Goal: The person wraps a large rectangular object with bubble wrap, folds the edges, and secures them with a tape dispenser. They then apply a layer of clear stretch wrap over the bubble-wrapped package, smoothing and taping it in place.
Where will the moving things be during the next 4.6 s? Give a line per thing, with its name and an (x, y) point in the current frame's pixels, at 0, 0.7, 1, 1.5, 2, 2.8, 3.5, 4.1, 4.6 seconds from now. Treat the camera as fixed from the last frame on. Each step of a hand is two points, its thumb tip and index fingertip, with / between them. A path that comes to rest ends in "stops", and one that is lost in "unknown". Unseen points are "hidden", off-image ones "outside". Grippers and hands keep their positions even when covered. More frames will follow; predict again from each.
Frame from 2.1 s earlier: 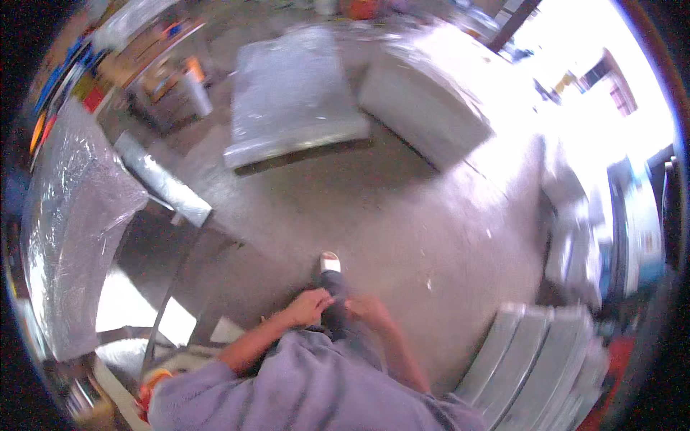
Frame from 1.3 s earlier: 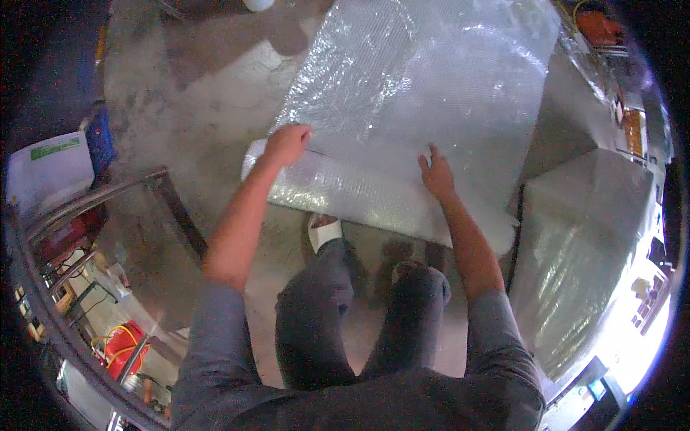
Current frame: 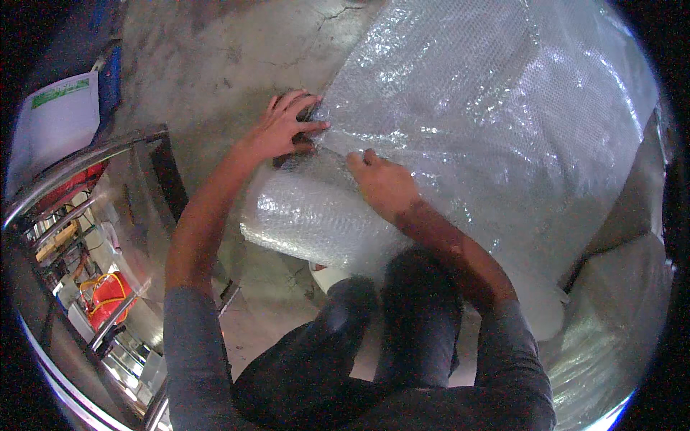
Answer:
small utility knife: (341, 155) (310, 142) (307, 141) (296, 141) (413, 196) (424, 192) (433, 188) (413, 188) (498, 252)
left hand: (308, 148)/(324, 126) (279, 152)/(315, 125) (284, 142)/(305, 116) (286, 144)/(309, 126) (282, 152)/(291, 120) (387, 207)/(389, 159) (368, 191)/(388, 152) (362, 183)/(387, 138) (349, 175)/(375, 127)
right hand: (365, 177)/(360, 163) (329, 157)/(325, 144) (327, 156)/(324, 144) (309, 153)/(308, 142) (420, 211)/(420, 205) (515, 180)/(520, 170) (439, 208)/(438, 195) (421, 204)/(417, 192) (501, 265)/(502, 257)

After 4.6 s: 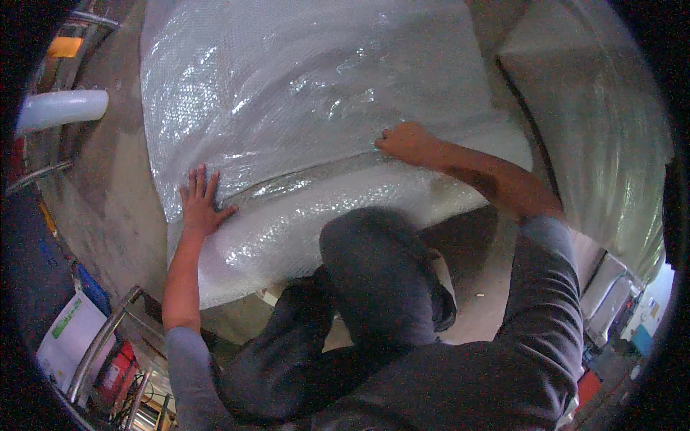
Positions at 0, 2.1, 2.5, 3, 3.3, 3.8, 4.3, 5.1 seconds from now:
bubble wrap roll: (361, 203) (361, 203) (361, 203) (361, 203) (361, 203) (305, 71) (363, 50) (228, 340)
bubble wrap sheet: (313, 81) (313, 81) (313, 81) (315, 78) (308, 17) outside outside hidden
small utility knife: (376, 145) (417, 159) (512, 152) hidden hidden hidden hidden hidden
left hand: (232, 208)/(215, 171) (259, 204)/(247, 157) (243, 203)/(233, 158) (189, 159)/(163, 172) (106, 93)/(91, 104) (369, 145)/(363, 99) (387, 98)/(365, 42) (250, 348)/(212, 324)
right hand: (391, 150)/(386, 144) (425, 164)/(430, 159) (513, 155)/(517, 153) (460, 111)/(472, 104) (533, 22)/(539, 23) unknown

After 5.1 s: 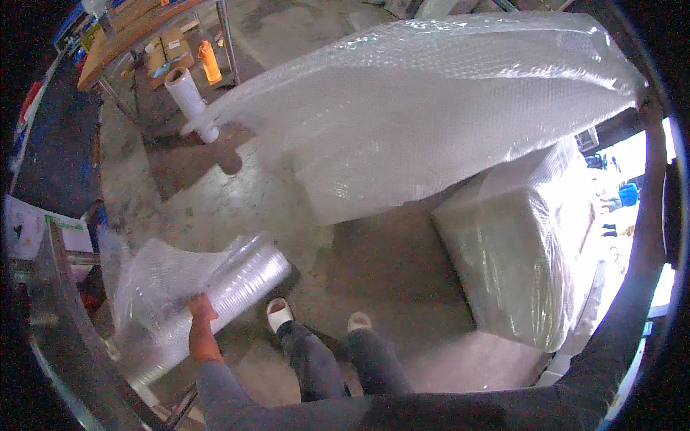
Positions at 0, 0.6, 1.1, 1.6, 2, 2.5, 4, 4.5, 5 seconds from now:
bubble wrap roll: (210, 307) (166, 335) stops
bubble wrap sheet: (420, 113) (493, 229) (420, 270) (353, 258) (300, 254) (266, 304) outside outside (489, 87)
small utility knife: (564, 230) (599, 285) (548, 210) (143, 298) (95, 357) (100, 394) (100, 394) hidden hidden
left hand: (224, 316)/(207, 291) (412, 173)/(382, 192) (364, 316)/(344, 309) (346, 341)/(332, 327) (351, 390)/(338, 373) (318, 372)/(290, 358) unknown
right hand: (603, 83)/(605, 75) (578, 299)/(578, 290) (536, 199)/(515, 189) (136, 279)/(142, 292) (106, 373)/(100, 355) (150, 272)/(150, 194) unknown

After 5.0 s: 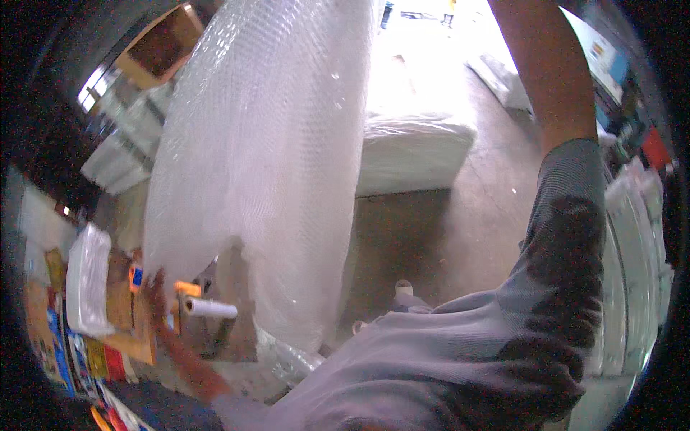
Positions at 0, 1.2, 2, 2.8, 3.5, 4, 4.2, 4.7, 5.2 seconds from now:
bubble wrap sheet: (264, 162) (406, 71) (402, 82) (428, 83) (403, 105) (402, 98) (401, 96) (392, 109) (405, 116)
left hand: (163, 286)/(156, 273) (243, 32)/(237, 38) (390, 67)/(384, 64) (443, 73)/(447, 82) (427, 89)/(428, 98) (439, 78)/(443, 84) (443, 74)/(447, 79) (450, 72)/(452, 76) (457, 50)/(458, 56)

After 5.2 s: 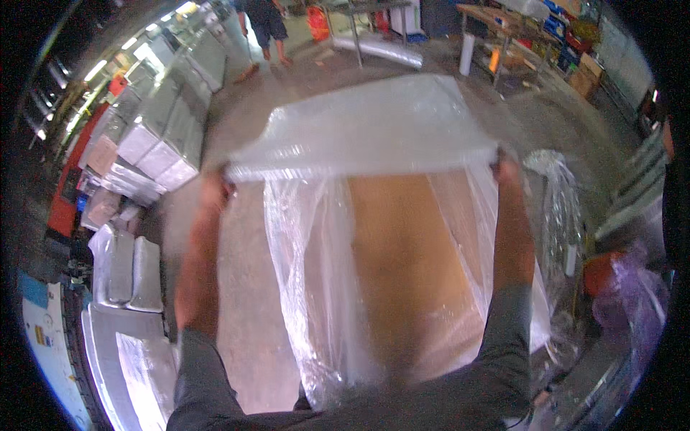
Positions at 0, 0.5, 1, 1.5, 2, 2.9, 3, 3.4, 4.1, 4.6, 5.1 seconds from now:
bubble wrap sheet: (367, 129) (365, 145) (413, 245) (408, 263) (405, 232) stops
left hand: (222, 164)/(229, 165) (174, 244)/(178, 238) (276, 368)/(274, 362) (292, 397)/(289, 393) (356, 405)/(341, 388) (477, 314)/(449, 305) (489, 311)/(467, 298) (540, 248)/(522, 241) (499, 140)/(491, 151) (447, 55)/(444, 63) (465, 63)/(463, 71)
right hand: (493, 152)/(496, 150) (536, 161)/(535, 156) (510, 321)/(506, 322) (498, 348)/(497, 344) (463, 430)/(467, 423) (597, 365)/(599, 362) (596, 355)/(593, 356) (602, 285)/(597, 289) (539, 101)/(537, 103) (509, 55)/(509, 58) (479, 28)/(482, 27)

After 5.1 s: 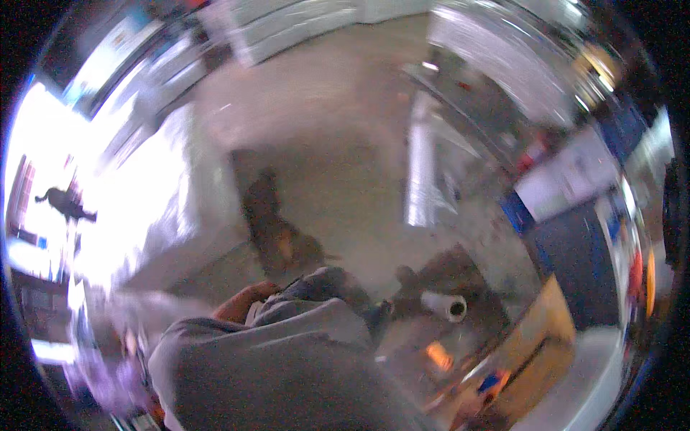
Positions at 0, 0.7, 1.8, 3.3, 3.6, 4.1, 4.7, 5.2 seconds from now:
orange and blue tape dispenser: (492, 386) hidden (143, 145) (156, 104) (200, 105) (230, 141) (198, 144) (211, 169)
left hand: (283, 287)/(281, 284) (273, 221)/(275, 231) (181, 173)/(172, 177) (183, 138)/(176, 138) (191, 132)/(182, 131) (207, 137)/(211, 143) (159, 165)/(160, 168) (164, 182)/(157, 185)
right hand: (463, 347)/(475, 355) (382, 164)/(398, 160) (162, 150)/(158, 147) (173, 101)/(177, 104) (205, 105)/(211, 108) (231, 129)/(233, 138) (194, 137)/(200, 141) (208, 164)/(214, 171)

